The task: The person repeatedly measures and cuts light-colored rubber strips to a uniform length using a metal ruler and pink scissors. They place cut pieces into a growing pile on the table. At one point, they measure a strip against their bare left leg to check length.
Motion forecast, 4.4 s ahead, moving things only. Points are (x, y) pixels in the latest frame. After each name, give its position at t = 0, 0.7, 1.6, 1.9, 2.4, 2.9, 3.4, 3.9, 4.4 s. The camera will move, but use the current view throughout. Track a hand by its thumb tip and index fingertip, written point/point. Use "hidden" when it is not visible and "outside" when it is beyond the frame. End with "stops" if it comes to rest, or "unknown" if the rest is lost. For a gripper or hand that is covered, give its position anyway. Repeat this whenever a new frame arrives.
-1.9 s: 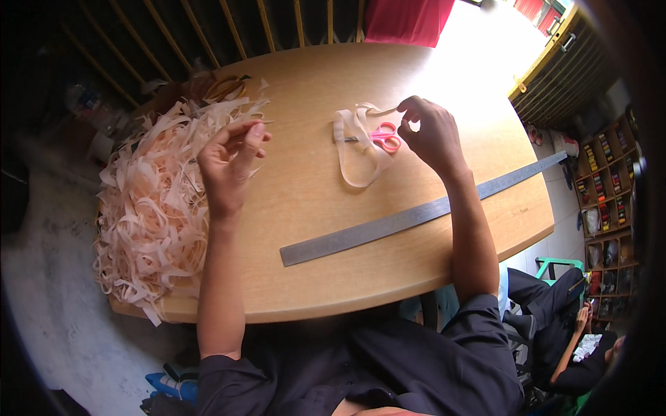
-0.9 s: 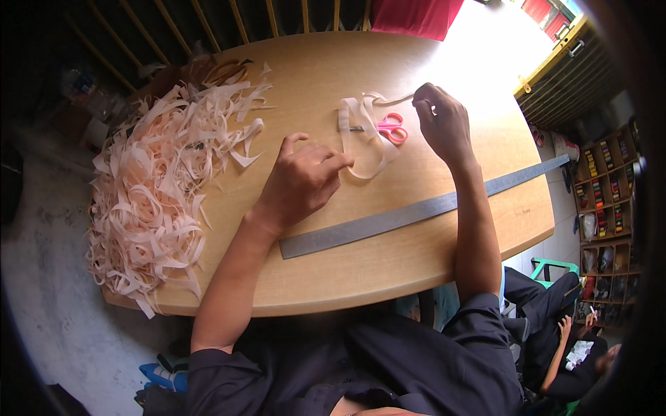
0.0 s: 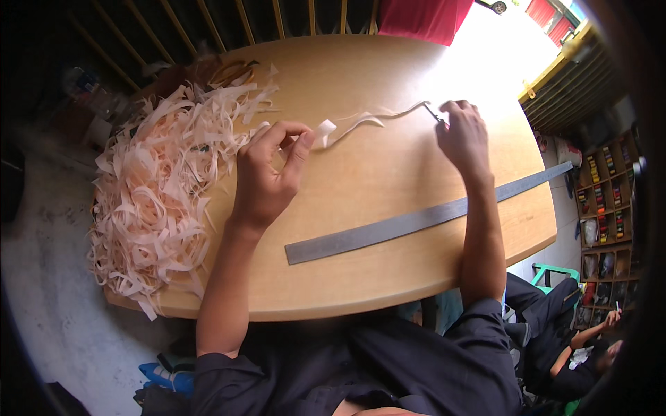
long pale rubber strip: (333, 130) (255, 156) (259, 165) (239, 143) (203, 115) (242, 174) (215, 240) (216, 285) (203, 287)
left hand: (313, 140)/(308, 139) (214, 105)/(226, 104) (193, 119)/(199, 118) (176, 112)/(178, 108) (147, 57)/(173, 60) (209, 169)/(206, 172) (117, 273)/(112, 275) (117, 325)/(109, 327) (272, 274)/(258, 253)
right hand: (436, 123)/(439, 112) (361, 135)/(371, 137) (348, 148)/(346, 144) (296, 185)/(299, 148) (330, 216)/(329, 193) (302, 184)/(297, 184) (352, 186)/(356, 188) (349, 216)/(349, 215) (345, 226)/(349, 229)

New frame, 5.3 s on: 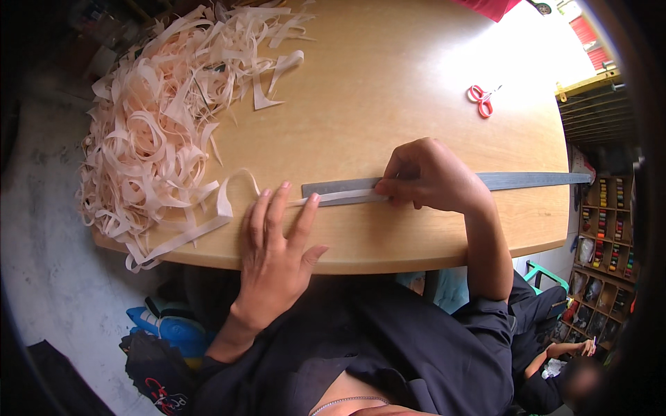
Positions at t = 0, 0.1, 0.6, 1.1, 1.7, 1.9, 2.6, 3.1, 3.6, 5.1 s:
pink scissors: (482, 100) (482, 100) (482, 100) (482, 100) (482, 100) (482, 100) (482, 100) (482, 100) (481, 95) (340, 203)
long pale rubber strip: (227, 198) (225, 194) (229, 179) (232, 180) (233, 179) (230, 179) (224, 194) (225, 194) (224, 199) (197, 231)
left hand: (321, 247)/(313, 198) (316, 246)/(306, 198) (375, 246)/(377, 198) (384, 243)/(387, 198) (390, 240)/(391, 195) (387, 241)/(389, 197) (296, 207)/(296, 191) (297, 202)/(293, 197) (294, 201)/(290, 196) (282, 144)/(278, 139)
right hand: (380, 187)/(393, 188) (377, 186)/(392, 187) (411, 134)/(420, 136) (419, 158)/(422, 149) (409, 182)/(416, 172) (405, 184)/(413, 172) (411, 186)/(418, 176) (411, 187)/(418, 177) (453, 104)/(469, 100) (349, 221)/(344, 235)

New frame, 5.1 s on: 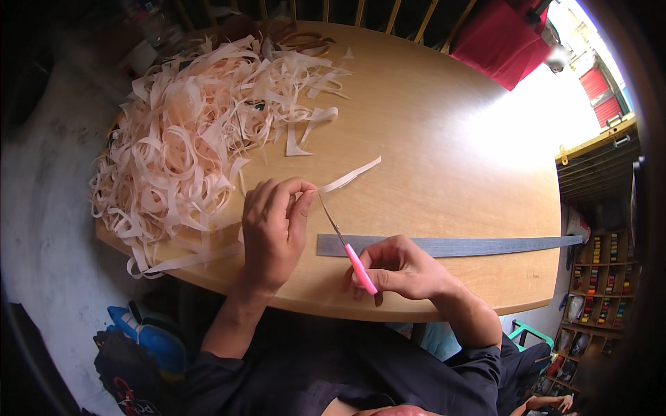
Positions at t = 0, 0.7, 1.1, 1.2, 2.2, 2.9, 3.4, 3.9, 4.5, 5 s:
pink scissors: (352, 255) (358, 248) (377, 219) (393, 194) (419, 178) stops
long pale rubber strip: (213, 256) (213, 255) (203, 257) (204, 257) (226, 260) (227, 261) (240, 255) (297, 248) (276, 239) (285, 248)
short pale rubber piece: hidden (354, 189) (354, 189) (354, 189) (365, 193) (497, 170) stops
left hand: (307, 193)/(304, 187) (324, 204)/(319, 201) (307, 200)/(304, 198) (308, 200)/(304, 199) (323, 218)/(327, 212) (331, 228)/(332, 208) (342, 237)/(346, 214) (283, 246)/(282, 236) (358, 289)/(365, 254) (374, 293)/(378, 255)
right hand: (356, 272)/(348, 283) (370, 259)/(354, 288) (374, 237)/(368, 251) (389, 219)/(394, 219) (388, 196)/(386, 182) (452, 170)/(453, 161) (356, 242)/(358, 235) (388, 246)/(390, 248) (394, 234)/(401, 239) (416, 213)/(422, 212)

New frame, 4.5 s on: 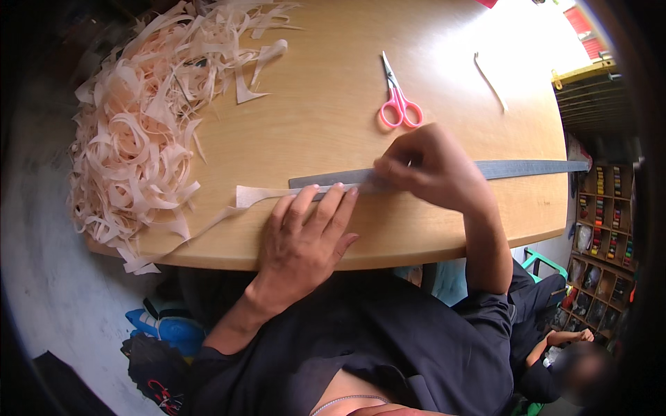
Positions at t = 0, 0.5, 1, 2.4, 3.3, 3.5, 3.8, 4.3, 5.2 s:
pink scissors: (396, 98) (396, 98) (396, 98) (396, 98) (386, 105) (350, 154) (354, 137) (327, 178) (345, 151)
long pale rubber strip: (248, 198) (260, 205) (272, 201) (204, 232) (190, 225) (179, 225) (175, 226) (177, 223) (169, 231)
left hand: (351, 235)/(350, 193) (369, 236)/(366, 192) (379, 236)/(378, 192) (283, 203)/(280, 197) (290, 181)/(284, 177) (278, 166)/(271, 162) (277, 162)/(270, 157) (288, 171)/(282, 166) (262, 163)/(256, 159)
right hand: (380, 166)/(389, 171) (401, 138)/(408, 137) (407, 170)/(413, 162) (404, 176)/(414, 172) (402, 122)/(408, 108) (377, 159)/(370, 144) (349, 183)/(353, 179) (341, 183)/(357, 206) (356, 175)/(352, 190)

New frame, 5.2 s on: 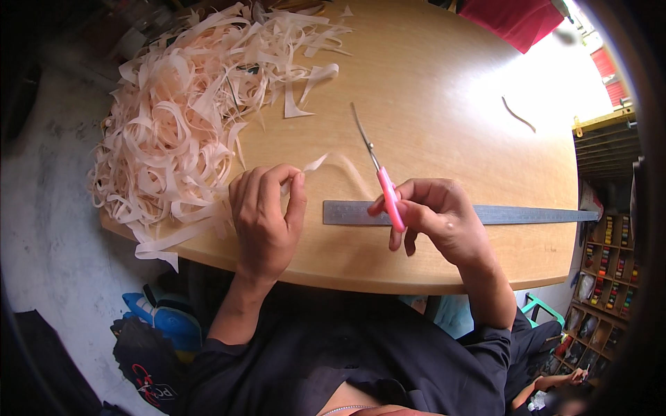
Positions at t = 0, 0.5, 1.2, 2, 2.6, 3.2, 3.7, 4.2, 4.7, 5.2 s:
pink scissors: (383, 182) (361, 233) (421, 159) (389, 147) stops
short pale rubber piece: (517, 115) (517, 115) (517, 115) (517, 115) (517, 115) (507, 119) (547, 317) hidden hidden hidden
short pale rubber piece: hidden (377, 176) (377, 176) (365, 159) (528, 123) (502, 119) (546, 318) hidden hidden hidden
left hand: (300, 178)/(296, 174) (319, 190)/(318, 183) (318, 193)/(317, 188) (321, 197)/(321, 192) (323, 201)/(321, 197) (323, 200)/(321, 196) (318, 200)/(320, 190) (321, 203)/(328, 195) (325, 206)/(328, 198) (325, 209)/(323, 204)
right hand: (388, 205)/(381, 218) (362, 246)/(349, 271) (427, 173)/(436, 166) (403, 174)/(409, 166) (519, 119)/(531, 116) (513, 124)/(516, 125) (540, 311)/(539, 308) (429, 342)/(431, 345) (430, 328)/(431, 334) (486, 337)/(487, 342)

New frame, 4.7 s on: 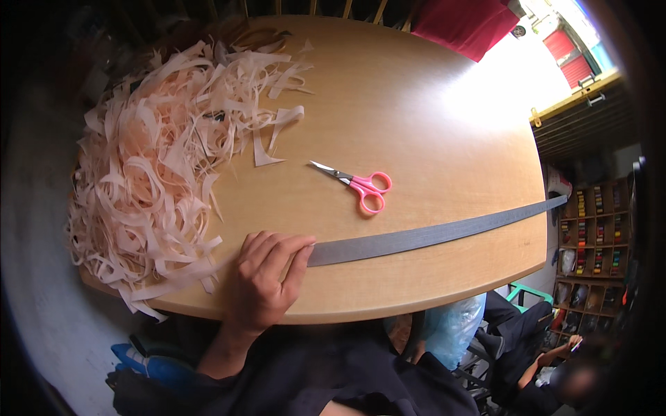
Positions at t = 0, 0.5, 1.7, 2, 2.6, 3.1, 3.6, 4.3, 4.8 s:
long pale rubber strip: (187, 281) (189, 277) (216, 286) (291, 275) (346, 250) (291, 257) (273, 228) (269, 252) (270, 257)
left hand: (305, 248)/(307, 241) (305, 251)/(303, 247) (307, 257)/(305, 243) (281, 257)/(279, 250) (332, 297)/(336, 272) (250, 281)/(243, 280) (133, 251)/(134, 250) (235, 277)/(234, 254) (352, 290)/(358, 255)
right hand: (420, 335)/(421, 341) (477, 332)/(479, 337) (364, 234)/(371, 234) (365, 237)/(376, 240) (371, 237)/(382, 243) (388, 210)/(391, 229) (402, 199)/(400, 216) (368, 240)/(379, 246) (413, 196)/(415, 204)

